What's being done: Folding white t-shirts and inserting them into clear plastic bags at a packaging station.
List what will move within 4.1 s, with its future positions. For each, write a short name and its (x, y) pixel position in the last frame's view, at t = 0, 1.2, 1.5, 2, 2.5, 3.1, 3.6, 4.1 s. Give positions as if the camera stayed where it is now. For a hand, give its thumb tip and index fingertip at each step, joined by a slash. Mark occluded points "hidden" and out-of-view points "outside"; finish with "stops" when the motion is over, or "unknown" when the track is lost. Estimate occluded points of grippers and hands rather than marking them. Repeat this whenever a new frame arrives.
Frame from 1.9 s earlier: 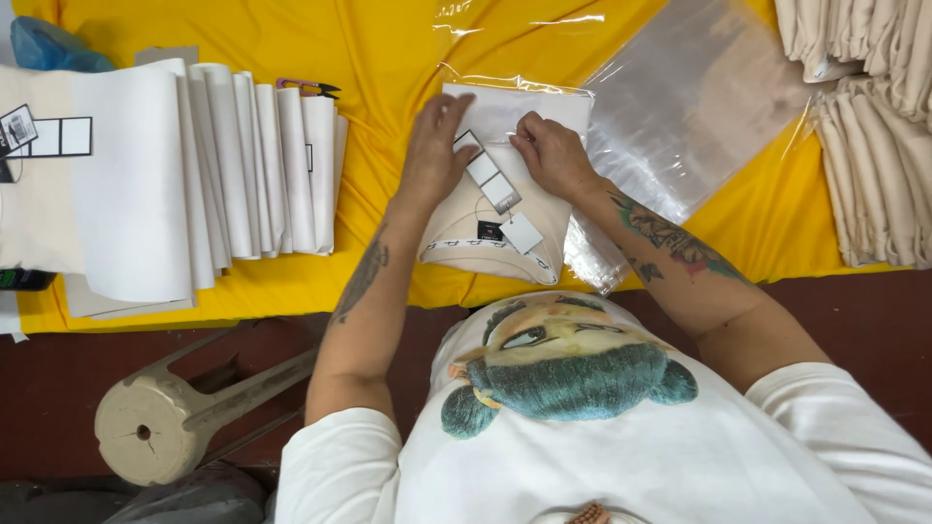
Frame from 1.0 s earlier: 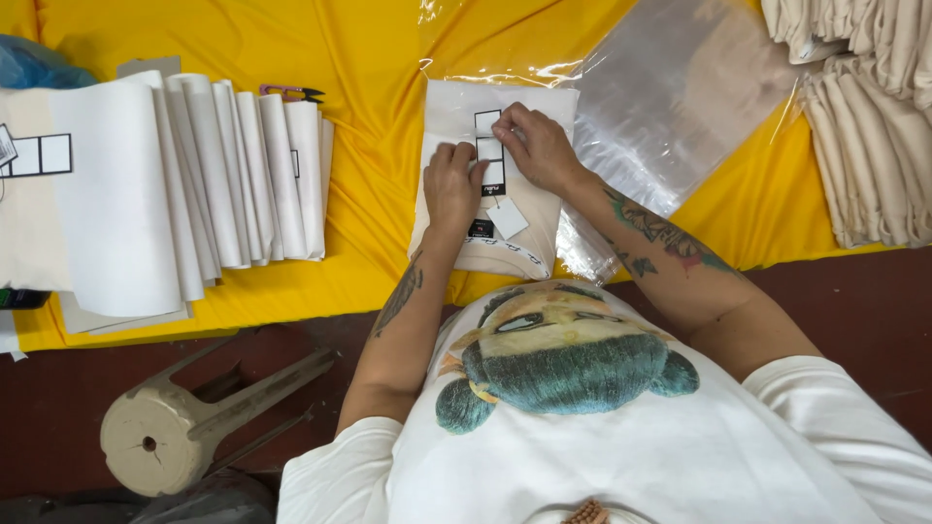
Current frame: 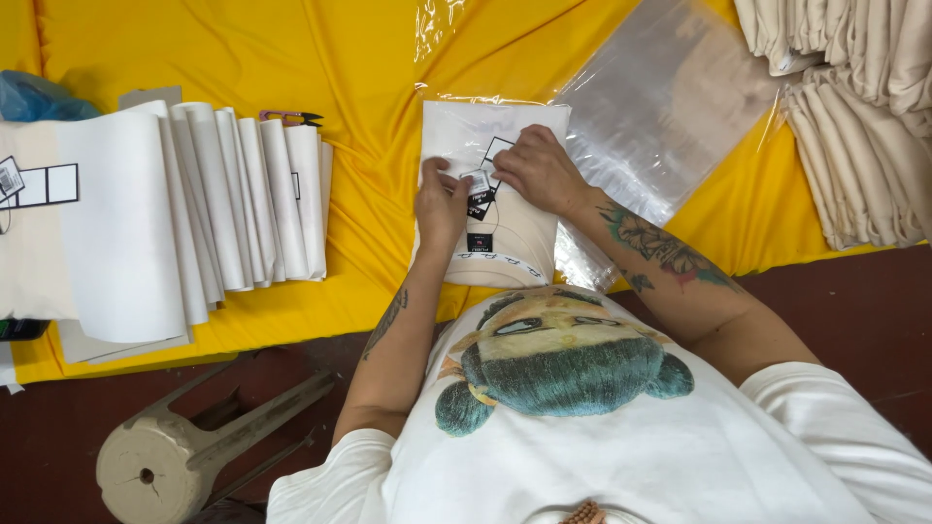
folded cream t-shirt with white paper and tags: (489, 192) (486, 185) (485, 187) (485, 188) (480, 185) (464, 130) (467, 131) (461, 119)
clear plastic bag: (497, 65) (493, 58) (492, 61) (491, 89) (481, 167) (467, 120) (469, 123) (462, 113)
left hand: (467, 181)/(447, 166) (487, 194)/(483, 193) (476, 181)/(476, 182) (416, 161)/(421, 158) (403, 253)/(409, 250) (411, 226)/(404, 218) (459, 238)/(466, 224) (489, 214)/(488, 205)
right hand: (495, 173)/(501, 168) (521, 150)/(521, 151) (522, 156)/(521, 156) (554, 156)/(551, 157) (537, 250)/(543, 251) (492, 199)/(490, 185) (501, 250)/(516, 224) (502, 217)/(514, 212)

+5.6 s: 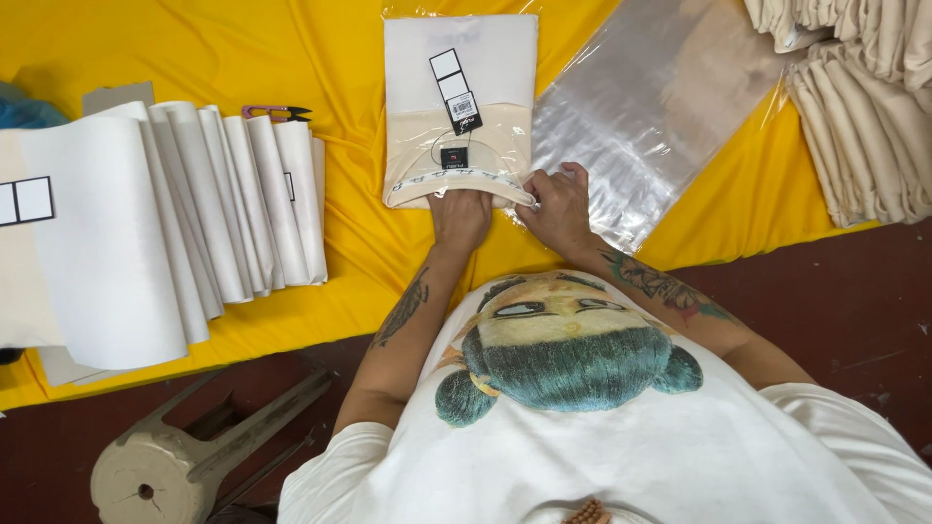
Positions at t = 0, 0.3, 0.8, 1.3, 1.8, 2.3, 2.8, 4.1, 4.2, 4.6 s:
folded cream t-shirt with white paper and tags: (460, 111) (460, 111) (474, 105) (472, 106) (471, 111) (474, 112) (469, 108) (452, 76) (421, 20) (423, 53)
clear plastic bag: (460, 100) (460, 99) (475, 93) (472, 99) (472, 102) (476, 104) (470, 101) (442, 111) (417, 69) (430, 75)
left hand: (486, 186)/(484, 182) (476, 168)/(469, 168) (497, 158)/(488, 165) (481, 200)/(472, 196) (435, 217)/(439, 205) (401, 200)/(406, 197) (450, 217)/(449, 204) (419, 83)/(443, 78) (460, 81)/(430, 39) (491, 172)/(487, 132)
right hand: (520, 199)/(529, 194) (516, 193)/(527, 191) (523, 196)/(531, 191) (466, 172)/(432, 160) (476, 212)/(459, 178) (514, 211)/(525, 207) (466, 191)/(466, 183) (422, 247)/(427, 249) (428, 241)/(436, 242) (497, 220)/(501, 207)

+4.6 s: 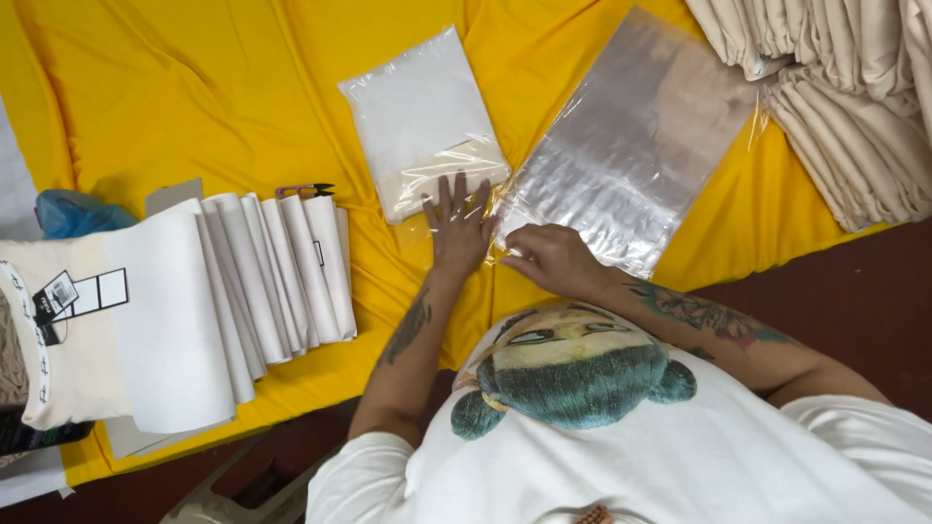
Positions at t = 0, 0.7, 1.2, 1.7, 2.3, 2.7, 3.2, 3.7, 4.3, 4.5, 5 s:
folded cream t-shirt with white paper and tags: (424, 125) (463, 162) (456, 158) (445, 141) (449, 146) (450, 151) (453, 151) (452, 155) (447, 150) (444, 142) (444, 142)
clear plastic bag: (431, 143) (464, 181) (460, 180) (453, 166) (457, 169) (459, 173) (460, 173) (459, 176) (455, 176) (452, 167) (452, 167)
left hand: (495, 217)/(487, 184) (446, 267)/(427, 241) (424, 271)/(415, 253) (467, 276)/(464, 264) (456, 281)/(464, 277) (454, 279)/(461, 265) (457, 281)/(465, 277) (465, 268)/(467, 281) (465, 400)/(458, 408) (421, 469)/(427, 416) (433, 294)/(436, 279)
right hand: (502, 260)/(505, 248) (515, 276)/(531, 262) (464, 230)/(450, 195) (479, 246)/(455, 215) (477, 248)/(453, 215) (476, 248)/(452, 217) (478, 249)/(453, 218) (475, 250)/(451, 219) (475, 254)/(451, 226) (499, 254)/(478, 252) (523, 243)/(524, 242)

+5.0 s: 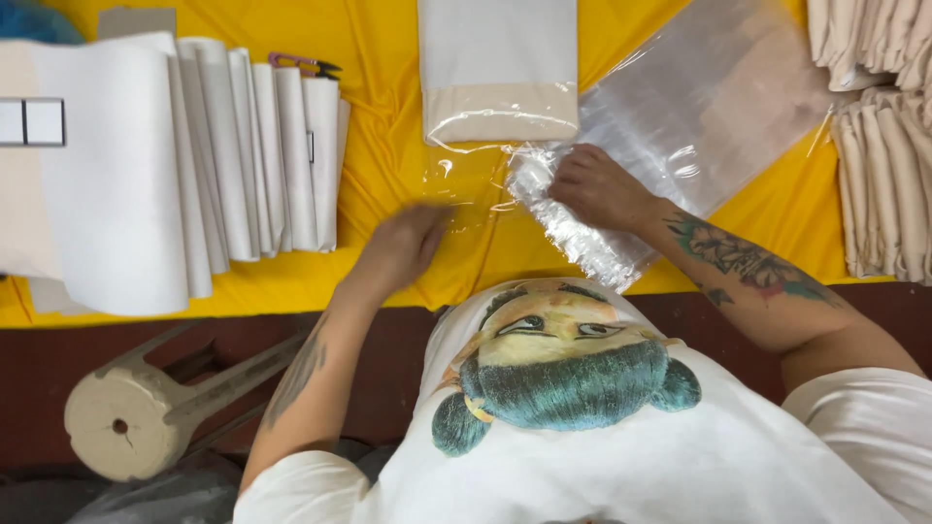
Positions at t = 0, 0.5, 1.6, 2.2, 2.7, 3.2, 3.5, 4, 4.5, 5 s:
folded cream t-shirt with white paper and tags: (498, 51) (505, 51) (496, 53) (489, 78) (491, 82) (484, 80) (483, 76) (490, 63) (486, 60) (485, 57)
clear plastic bag: (498, 84) (506, 85) (500, 84) (494, 95) (490, 82) (484, 80) (482, 77) (490, 64) (486, 60) (485, 57)
left hand: (444, 227)/(450, 212) (535, 98)/(545, 61) (494, 101)/(509, 62) (474, 224)/(473, 199) (441, 157)/(452, 157) (433, 152)/(426, 136) (435, 133)/(425, 116) (419, 105)/(426, 106) (418, 102)/(423, 106) (412, 89)/(405, 90)
right hand: (548, 197)/(549, 195) (607, 228)/(594, 212) (563, 185)/(547, 165) (577, 166)/(562, 155) (570, 109)/(569, 122) (565, 97)/(572, 110) (566, 97)/(573, 107) (572, 87)/(577, 99) (572, 74)/(577, 89) (577, 64)/(581, 83)

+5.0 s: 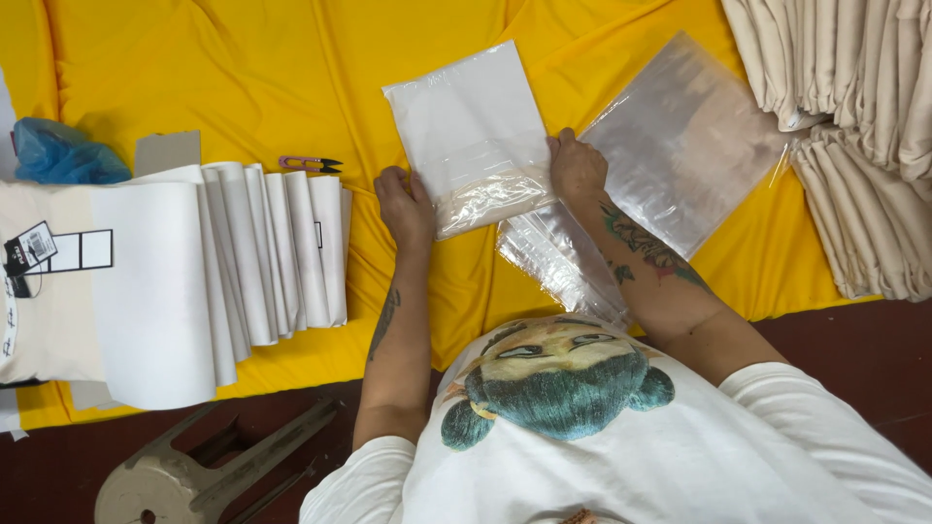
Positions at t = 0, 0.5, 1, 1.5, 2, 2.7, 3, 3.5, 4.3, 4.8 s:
folded cream t-shirt with white paper and tags: (469, 140) (467, 134) (466, 137) (470, 142) (482, 125) (501, 207) (499, 206) (506, 198) (406, 4) (406, 4)
clear plastic bag: (469, 140) (467, 134) (466, 137) (470, 142) (482, 125) (501, 207) (499, 206) (506, 198) (406, 4) (406, 4)
left hand: (408, 174)/(401, 175) (497, 193)/(499, 162) (459, 195)/(449, 163) (428, 200)/(439, 176) (384, 124)/(393, 140) (490, 206)/(483, 177) (489, 181)/(481, 153) (461, 227)/(442, 218) (337, 5)/outside outside
right hand: (551, 136)/(558, 150) (549, 135)/(559, 143) (536, 150)/(554, 116) (551, 209)/(524, 183) outside/(535, 0) (488, 241)/(490, 188) (488, 244)/(490, 187) (499, 190)/(517, 144) (574, 225)/(602, 177) (346, 261)/(334, 249)

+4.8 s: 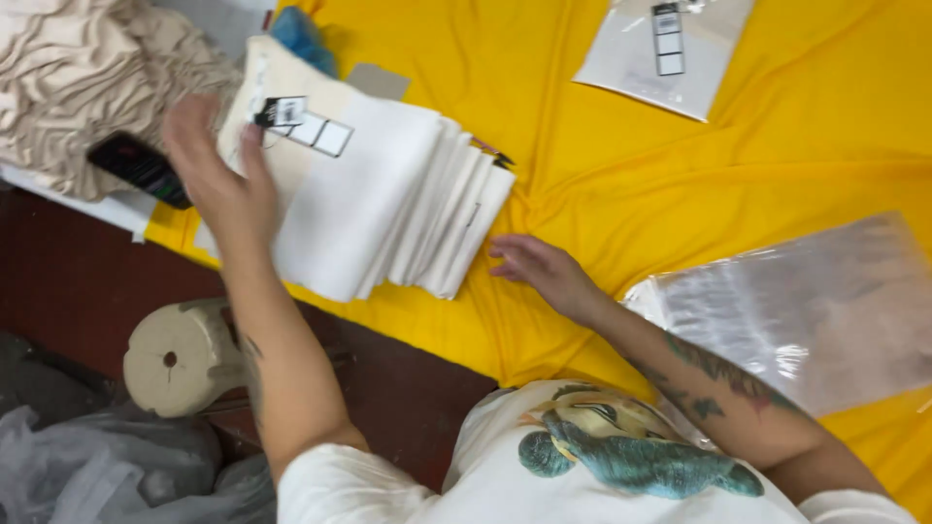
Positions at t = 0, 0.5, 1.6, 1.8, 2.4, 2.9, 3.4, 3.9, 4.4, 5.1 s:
folded cream t-shirt with white paper and tags: (320, 182) (310, 178) (541, 285) (557, 303) (586, 322) (592, 324) (592, 324) (592, 324) (582, 325) (604, 343)
clear plastic bag: (794, 320) (794, 320) (794, 320) (794, 320) (794, 320) (781, 333) (767, 329) (723, 302) (710, 309) (716, 316)
left hand: (251, 122)/(207, 95) (240, 149)/(223, 135) (471, 321)/(465, 310) (479, 329)/(472, 326) (619, 250)/(619, 221) (764, 345)/(737, 321) (715, 307)/(706, 309) (664, 250)/(672, 249) (604, 253)/(600, 241) (627, 263)/(645, 218)
right hand: (506, 254)/(493, 238) (404, 234)/(408, 219) (602, 311)/(615, 295) (594, 312)/(624, 287) (706, 352)/(707, 356) (779, 350)/(761, 345) (699, 327)/(812, 311) (714, 282)/(706, 253) (681, 246)/(668, 233) (662, 269)/(657, 241)

